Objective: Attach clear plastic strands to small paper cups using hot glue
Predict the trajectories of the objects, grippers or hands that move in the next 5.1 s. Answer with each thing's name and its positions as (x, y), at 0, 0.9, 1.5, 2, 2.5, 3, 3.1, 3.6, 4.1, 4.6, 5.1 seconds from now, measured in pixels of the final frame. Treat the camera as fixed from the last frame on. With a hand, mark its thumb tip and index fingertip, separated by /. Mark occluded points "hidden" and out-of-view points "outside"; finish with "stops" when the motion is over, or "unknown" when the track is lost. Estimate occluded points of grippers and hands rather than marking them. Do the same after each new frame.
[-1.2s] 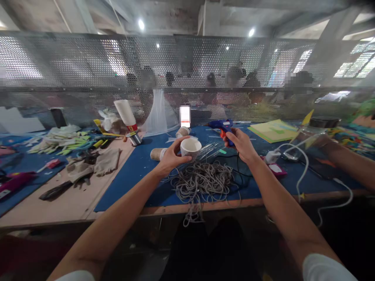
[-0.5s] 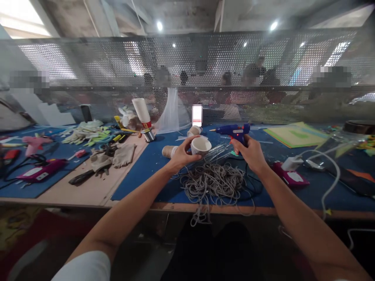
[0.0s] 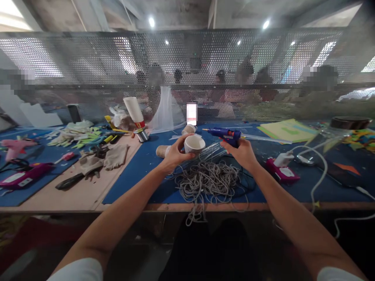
blue hot glue gun: (227, 136) (216, 147) stops
right hand: (221, 143)/(223, 143) (216, 152)/(218, 150) (217, 152)/(218, 150) (216, 153)/(219, 151) (215, 153)/(220, 151) (215, 153)/(221, 152) (215, 153)/(220, 152) (214, 154)/(220, 153) (215, 153)/(221, 153) (215, 154)/(221, 155) (213, 155)/(218, 154)

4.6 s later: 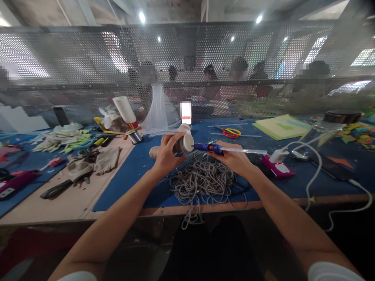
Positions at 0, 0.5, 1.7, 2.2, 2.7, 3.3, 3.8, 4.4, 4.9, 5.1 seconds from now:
white paper cup: (186, 144) (186, 143) (185, 143) (184, 143) (181, 140) (190, 147) (192, 153) (191, 152) (190, 150) (189, 149)
blue hot glue gun: (209, 148) (210, 148) (222, 133) (222, 138) (215, 138) (219, 144) stops
bunch of clear plastic strands: (167, 135) (167, 135) (167, 135) (167, 135) (167, 135) (197, 135) (226, 145) (220, 131) (223, 143) (222, 147)
left hand: (185, 152)/(186, 133) (185, 151)/(184, 133) (190, 153)/(183, 133) (189, 152)/(182, 133) (187, 149)/(179, 131) (193, 159)/(186, 133) (193, 165)/(193, 139) (193, 165)/(193, 139) (192, 161)/(190, 136) (192, 161)/(189, 136)
right hand: (210, 153)/(216, 154) (207, 155)/(213, 153) (220, 138)/(221, 144) (222, 136)/(219, 143) (217, 141)/(223, 149) (226, 144)/(232, 148) (206, 146)/(200, 134) (206, 140)/(205, 142) (205, 145)/(205, 145) (204, 145)/(204, 145)

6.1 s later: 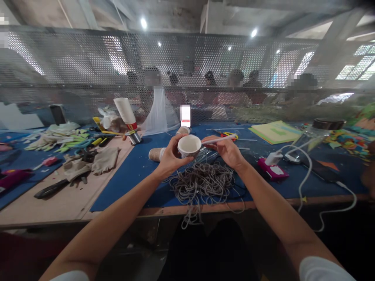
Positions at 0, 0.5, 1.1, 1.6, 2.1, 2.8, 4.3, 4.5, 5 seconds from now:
white paper cup: (189, 147) (191, 149) (193, 150) (195, 152) (197, 154) (193, 158) stops
bunch of clear plastic strands: (220, 140) (214, 162) (205, 164) (206, 166) (207, 168) (206, 170) stops
left hand: (195, 159)/(188, 136) (197, 161)/(189, 137) (197, 160)/(190, 139) (198, 162)/(192, 142) (201, 168)/(197, 142) (194, 151)/(197, 148) (193, 150)/(195, 151) stops
right hand: (216, 141)/(205, 143) (206, 144)/(205, 144) (202, 147)/(205, 150) (203, 149)/(207, 152) (206, 150)/(208, 152) (202, 153)/(206, 155) (199, 156)/(203, 158) stops

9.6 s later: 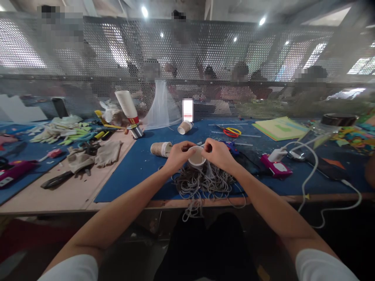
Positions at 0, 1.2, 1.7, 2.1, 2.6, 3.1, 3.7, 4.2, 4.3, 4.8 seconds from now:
white paper cup: (196, 156) (197, 149) (198, 148) (199, 150) stops
left hand: (197, 149)/(198, 147) (204, 165)/(199, 141) (204, 162)/(199, 139) (205, 163)/(201, 140) (206, 165)/(203, 141) (206, 164)/(202, 141) (206, 166)/(204, 143) (207, 166)/(205, 144) (207, 165)/(205, 143) (206, 164)/(203, 142)
right hand: (204, 151)/(207, 151) (206, 145)/(209, 146) (206, 143)/(207, 142) (205, 145)/(206, 144) (203, 145)/(206, 144) (201, 146)/(205, 144) (200, 145)/(206, 145) (200, 145)/(206, 145) (201, 144)/(206, 145) (204, 144)/(205, 144)

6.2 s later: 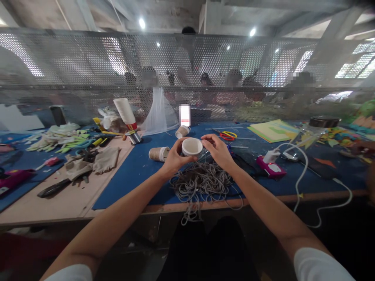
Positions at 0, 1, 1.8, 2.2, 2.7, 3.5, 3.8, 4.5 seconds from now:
white paper cup: (192, 148) (189, 144) (186, 150) (189, 149) (187, 151) (187, 154) stops
bunch of clear plastic strands: (206, 154) (206, 135) (198, 134) (197, 133) (193, 134) (192, 140) stops
left hand: (199, 158)/(191, 139) (189, 147)/(185, 137) (181, 143)/(178, 146) (181, 143)/(179, 146) (182, 145)/(181, 147) (185, 147)/(183, 149) stops
right hand: (204, 141)/(202, 139) (192, 155)/(197, 141) (190, 162)/(190, 144) (191, 160)/(192, 143) (191, 161)/(190, 146) (192, 162)/(191, 153) stops

